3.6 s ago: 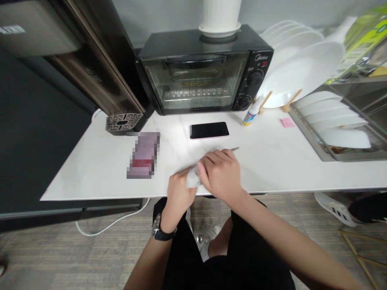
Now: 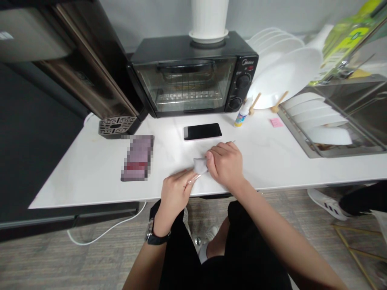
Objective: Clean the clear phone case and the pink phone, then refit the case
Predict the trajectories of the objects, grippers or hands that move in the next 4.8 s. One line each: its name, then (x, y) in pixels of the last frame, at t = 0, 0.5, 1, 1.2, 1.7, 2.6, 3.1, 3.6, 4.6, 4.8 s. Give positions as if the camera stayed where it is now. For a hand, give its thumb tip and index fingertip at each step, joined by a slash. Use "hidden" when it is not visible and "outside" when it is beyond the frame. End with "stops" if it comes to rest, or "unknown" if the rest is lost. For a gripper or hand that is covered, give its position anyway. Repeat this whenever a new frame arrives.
clear phone case: (205, 167) (205, 167) (205, 169) (205, 166) (205, 168) (208, 165) (208, 165) (209, 166) (217, 120) (219, 117)
white cleaning wipe: (204, 164) (206, 164) (206, 165) (197, 169) (205, 167) (188, 180) (179, 182) (174, 185) (214, 107) (218, 109)
left hand: (194, 180)/(196, 186) (193, 181)/(199, 182) (194, 181)/(201, 180) (190, 182)/(195, 184) (195, 181)/(201, 183) (192, 184)/(194, 189) (189, 183)/(192, 186) (187, 183)/(189, 185) (230, 134)/(219, 103) (222, 132)/(218, 107)
right hand: (207, 159)/(206, 162) (207, 162)/(204, 161) (207, 163)/(206, 164) (194, 173)/(193, 171) (204, 165)/(201, 162) (190, 183)/(186, 170) (180, 184)/(176, 175) (175, 196)/(170, 177) (228, 101)/(214, 110) (232, 103)/(215, 95)

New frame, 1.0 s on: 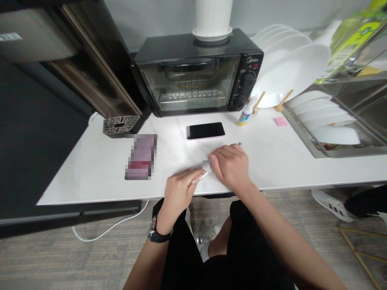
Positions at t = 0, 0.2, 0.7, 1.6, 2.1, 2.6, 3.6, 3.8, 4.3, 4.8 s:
clear phone case: (207, 168) (208, 165) (208, 167) (211, 164) (210, 164) (212, 165) (221, 119) (223, 116) (213, 110) (217, 126)
white cleaning wipe: (209, 164) (200, 168) (208, 166) (191, 179) (182, 180) (177, 183) (218, 105) (221, 108) (223, 105) (220, 112)
left hand: (197, 180)/(203, 179) (193, 180)/(198, 183) (198, 180)/(204, 182) (194, 183)/(197, 188) (192, 182)/(195, 184) (189, 182)/(192, 184) (234, 133)/(223, 101) (226, 131)/(222, 106) (209, 123)/(214, 107) (212, 126)/(223, 119)
right hand: (210, 162)/(209, 163) (197, 171)/(196, 170) (207, 164)/(204, 161) (193, 182)/(188, 169) (183, 183)/(179, 174) (178, 195)/(173, 175) (232, 99)/(217, 109) (236, 102)/(218, 93) (235, 96)/(219, 85) (227, 103)/(212, 112)

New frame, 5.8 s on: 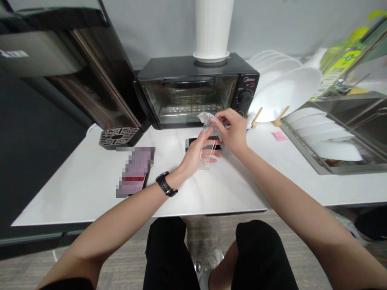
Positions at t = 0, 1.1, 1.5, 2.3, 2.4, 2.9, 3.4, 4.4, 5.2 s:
white cleaning wipe: (207, 120) (203, 128) (213, 133) (214, 135) (206, 130) (205, 130) (209, 131) (210, 134) (205, 132)
right hand: (217, 122)/(213, 118) (214, 126)/(206, 125) (214, 128)/(214, 130) (213, 127)/(215, 130) (213, 127)/(211, 127) (213, 127)/(209, 127) (213, 128)/(212, 129) (214, 130)/(213, 130) (212, 129)/(210, 129)

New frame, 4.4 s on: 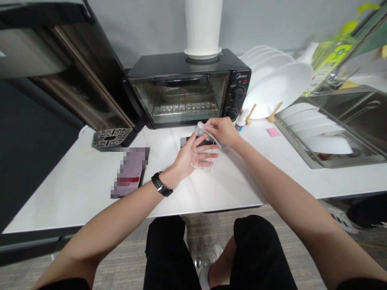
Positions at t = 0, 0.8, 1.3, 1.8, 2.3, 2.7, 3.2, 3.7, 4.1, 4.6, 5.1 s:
clear phone case: (204, 148) (201, 146) (202, 148) (206, 149) (203, 147) (203, 146) (202, 147) (202, 146) (205, 150) (204, 150) (196, 142)

